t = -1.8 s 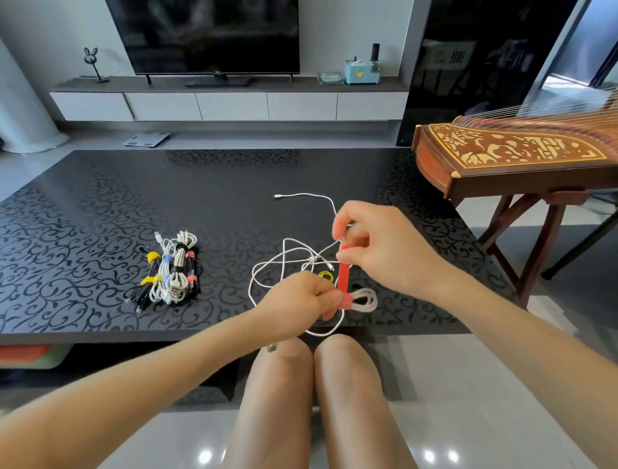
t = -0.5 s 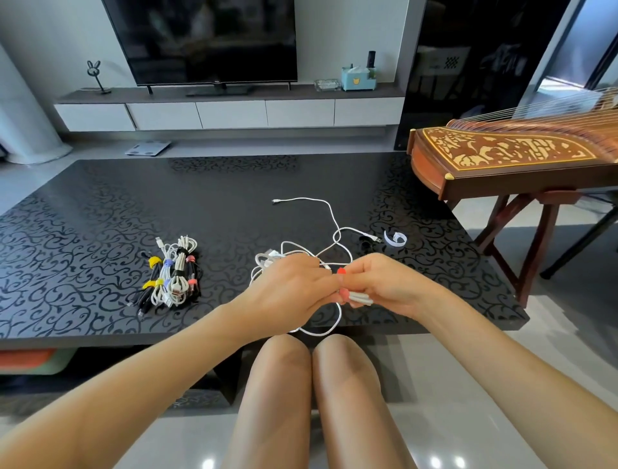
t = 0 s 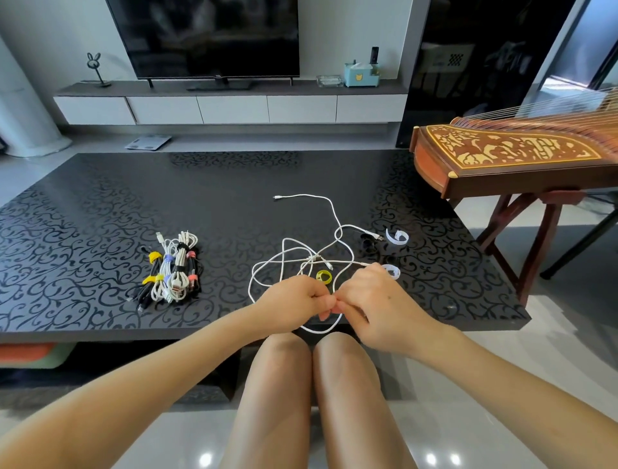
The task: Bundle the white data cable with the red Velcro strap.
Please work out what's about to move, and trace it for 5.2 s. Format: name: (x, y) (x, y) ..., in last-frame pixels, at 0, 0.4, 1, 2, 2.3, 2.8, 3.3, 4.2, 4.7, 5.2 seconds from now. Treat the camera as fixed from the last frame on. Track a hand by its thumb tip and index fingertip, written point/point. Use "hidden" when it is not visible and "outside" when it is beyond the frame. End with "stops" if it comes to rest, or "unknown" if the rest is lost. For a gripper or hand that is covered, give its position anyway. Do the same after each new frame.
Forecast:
white data cable with orange plug: (323, 305) (310, 320) (304, 260) (304, 251) (310, 256) (302, 251) (307, 266) (328, 258) (335, 249) (328, 263)
red Velcro strap: (335, 308) (336, 324) hidden hidden hidden hidden (294, 303) hidden hidden hidden
yellow Velcro strap: (324, 277) (324, 277) (324, 277) (324, 266) (331, 271) (323, 267) (355, 261) (332, 237) (335, 254) (350, 263)
left hand: (334, 296)/(323, 316) (337, 317)/(334, 336) (306, 249)/(322, 270) (323, 255)/(315, 266) (329, 262)/(323, 272) (320, 255)/(312, 269) (287, 228)/(330, 271) (332, 236)/(338, 268) (324, 230)/(318, 265) (344, 247)/(350, 246)
right hand: (334, 301)/(332, 316) (324, 310)/(351, 318) (305, 279)/(309, 309) (328, 254)/(318, 263) (327, 263)/(327, 263) (320, 276)/(330, 285) (345, 265)/(354, 281) (336, 260)/(338, 268) (358, 243)/(340, 271) (356, 249)/(350, 250)

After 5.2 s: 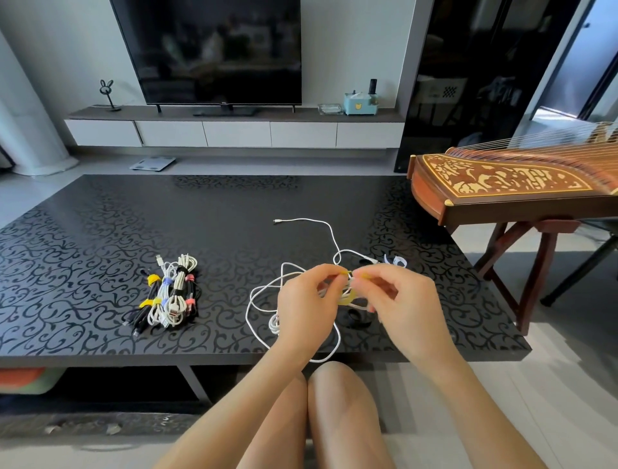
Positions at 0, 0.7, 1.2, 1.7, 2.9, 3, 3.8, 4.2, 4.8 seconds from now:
white data cable with orange plug: (326, 292) (334, 292) (332, 291) (329, 291) (328, 294) (329, 293) (340, 286) (348, 277) (359, 258)
yellow Velcro strap: (348, 292) (359, 287) (357, 288) (348, 293) (344, 286) (345, 290) (352, 278) (354, 276) (360, 262)
left hand: (342, 275)/(348, 275) (351, 282)/(358, 279) (348, 284)/(358, 283) (341, 282)/(352, 280) (338, 296)/(336, 292) (338, 299)/(335, 295) (345, 283)/(332, 270) (347, 278)/(343, 276) (349, 263)/(347, 272)
right hand: (354, 279)/(348, 280) (363, 261)/(356, 268) (360, 261)/(351, 266) (353, 278)/(346, 276) (357, 297)/(375, 298) (359, 307)/(354, 299) (362, 284)/(370, 287) (360, 283)/(356, 287) (359, 274)/(363, 279)

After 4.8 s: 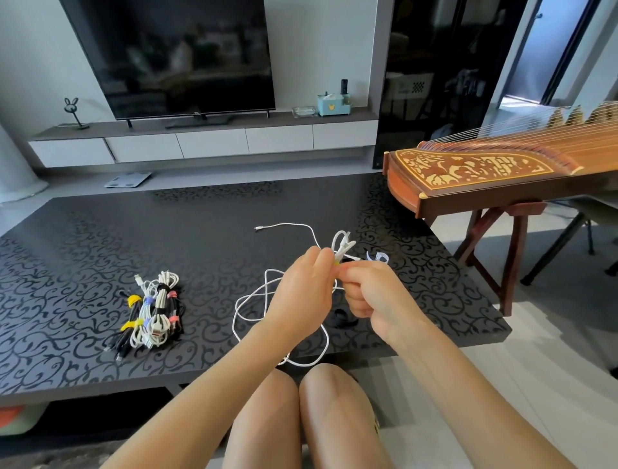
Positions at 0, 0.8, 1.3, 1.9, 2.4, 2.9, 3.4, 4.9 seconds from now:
white data cable with orange plug: (336, 259) (333, 249) (333, 243) (330, 268) (315, 243) (338, 339) (317, 326) (333, 326)
red Velcro strap: hidden hidden hidden (315, 293) (306, 309) (298, 326) (288, 344) hidden
yellow Velcro strap: (337, 263) (337, 256) (338, 249) (346, 246) (344, 238) (351, 328) (330, 317) (346, 325)
left hand: (327, 265)/(326, 274) (342, 250)/(330, 260) (319, 237)/(323, 246) (338, 248)/(345, 258) (329, 225)/(324, 238) (344, 332)/(337, 346) (321, 317)/(328, 322) (343, 319)/(329, 340)
right hand: (338, 275)/(341, 280) (339, 268)/(329, 262) (346, 260)/(339, 266) (352, 250)/(338, 248) (362, 253)/(342, 260) (341, 298)/(331, 284) (336, 300)/(323, 297) (329, 291)/(348, 308)

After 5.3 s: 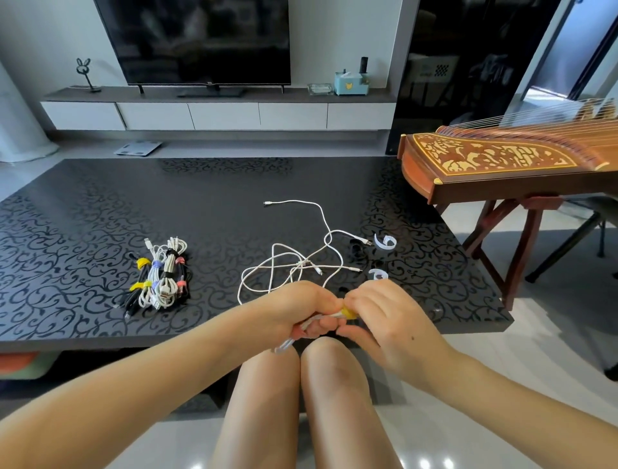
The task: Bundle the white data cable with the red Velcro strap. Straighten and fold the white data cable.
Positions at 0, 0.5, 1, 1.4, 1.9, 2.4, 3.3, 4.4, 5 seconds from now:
white data cable with orange plug: (321, 318) (329, 265) (211, 246) (187, 259) (190, 264) stops
red Velcro strap: (298, 331) (320, 249) (220, 230) (193, 249) (194, 255) stops
yellow Velcro strap: (349, 312) (349, 283) (227, 267) (208, 271) (188, 275) stops
white data cable: (307, 259) (307, 259) (307, 259) (307, 259) (304, 260) (317, 88) (287, 69) (314, 100) (265, 144)
thin white data cable: (242, 280) (242, 280) (242, 280) (242, 280) (250, 270) (269, 264) (248, 243) stops
left hand: (337, 307)/(339, 321) (280, 222)/(296, 245) (224, 253)/(234, 264) (193, 260)/(187, 271) (263, 276)/(248, 268) (232, 214)/(232, 217) (256, 60)/(270, 80) (282, 19)/(308, 46) outside/(175, 8)
right hand: (339, 313)/(354, 311) (337, 283)/(344, 306) (247, 261)/(240, 278) (280, 287)/(278, 298) (304, 256)/(307, 258) (336, 68)/(327, 74) (341, 10)/(333, 12) (299, 60)/(287, 78) (301, 185)/(296, 199)

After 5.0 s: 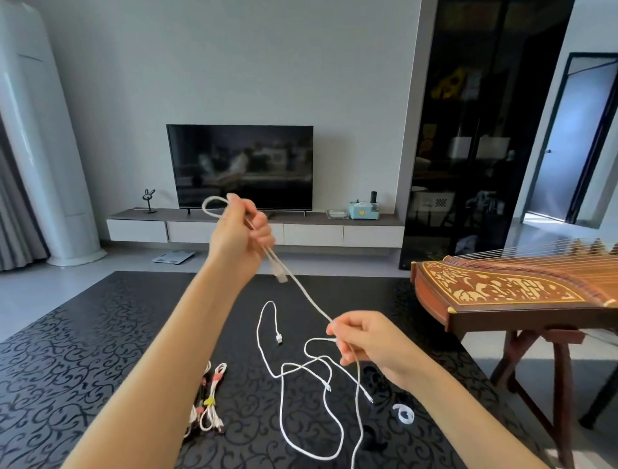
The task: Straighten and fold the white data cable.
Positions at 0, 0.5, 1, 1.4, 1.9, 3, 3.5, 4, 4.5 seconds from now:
white data cable: (304, 293) (295, 288) (311, 324) (321, 334) (291, 312) (325, 377) (331, 386) (330, 451) (328, 373)
left hand: (234, 192)/(255, 211) (294, 237)/(306, 284) (325, 310)/(343, 336) (329, 306)/(345, 335) (280, 257)/(290, 280) (342, 326)/(345, 384) (348, 359)/(341, 394) (356, 437)/(353, 450) (328, 383)/(330, 386)
right hand: (330, 325)/(326, 337) (325, 274)/(324, 280) (325, 273)/(333, 290) (315, 275)/(319, 284) (316, 331)/(287, 351) (336, 365)/(354, 361) (347, 377)/(346, 363) (360, 430)/(359, 429) (368, 442)/(373, 436)

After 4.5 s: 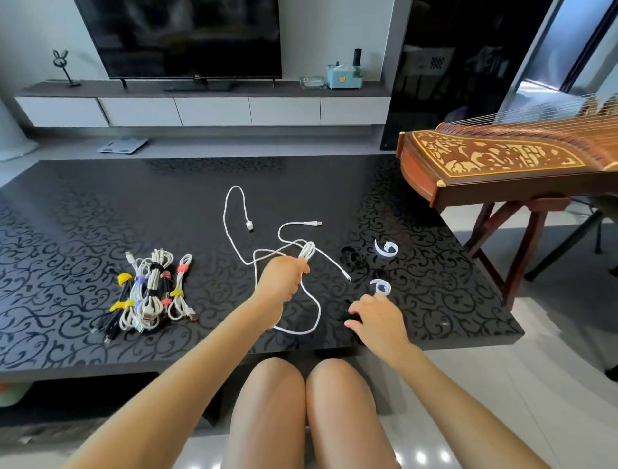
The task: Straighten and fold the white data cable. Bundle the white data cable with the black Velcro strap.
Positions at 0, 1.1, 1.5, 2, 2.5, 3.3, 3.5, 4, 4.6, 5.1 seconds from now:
white data cable: (301, 259) (301, 252) (277, 256) (292, 244) (275, 231) (301, 252) (305, 248) (290, 252) (316, 251) (315, 261)
black Velcro strap: (353, 311) (330, 267) (316, 252) (334, 248) (322, 249) (319, 228) (298, 222) (333, 237) (355, 248) (349, 254)
left hand: (303, 268)/(304, 273) (328, 250)/(319, 273) (303, 231)/(277, 251) (320, 229)/(287, 242) (306, 220)/(270, 228) (303, 220)/(309, 245) (306, 221)/(308, 238) (317, 228)/(307, 264) (339, 230)/(344, 226) (338, 236)/(342, 235)
right hand: (345, 316)/(350, 310) (332, 255)/(322, 262) (329, 269)/(321, 270) (343, 231)/(372, 284) (332, 228)/(357, 284) (326, 242)/(330, 243) (311, 243)/(329, 265) (336, 249)/(318, 245) (362, 227)/(354, 224) (361, 230)/(357, 212)

